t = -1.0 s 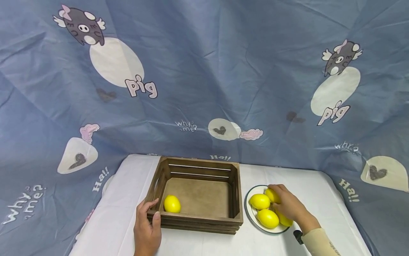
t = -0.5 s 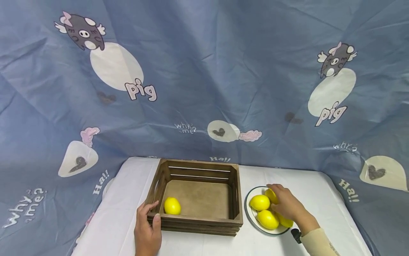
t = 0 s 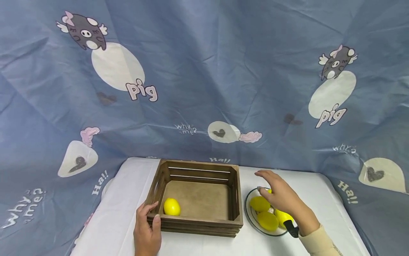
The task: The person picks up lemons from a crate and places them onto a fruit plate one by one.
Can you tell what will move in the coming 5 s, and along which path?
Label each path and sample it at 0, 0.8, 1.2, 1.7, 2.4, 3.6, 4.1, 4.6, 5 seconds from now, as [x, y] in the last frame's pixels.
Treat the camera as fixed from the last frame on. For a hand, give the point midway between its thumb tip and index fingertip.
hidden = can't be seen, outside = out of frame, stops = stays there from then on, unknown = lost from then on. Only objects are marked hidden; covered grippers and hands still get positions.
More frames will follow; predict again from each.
yellow lemon: [171, 207] [171, 207] [171, 207] [171, 207] [170, 208] [167, 203] [166, 202] [165, 200] [165, 197]
right hand: [252, 181] [205, 181] [174, 187] [163, 199] [165, 210] [163, 203] [163, 204] [161, 202] [160, 199]

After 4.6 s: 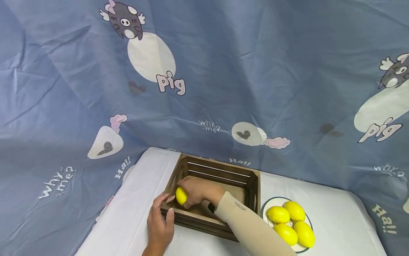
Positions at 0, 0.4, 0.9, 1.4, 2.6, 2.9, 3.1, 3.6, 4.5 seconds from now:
yellow lemon: [182, 196] [182, 193] [187, 186] [200, 186] [294, 187] [290, 191] [285, 194] [279, 197] [277, 198]
right hand: [178, 197] [178, 194] [180, 189] [192, 190] [286, 184] [282, 187] [278, 189] [272, 195] [272, 198]

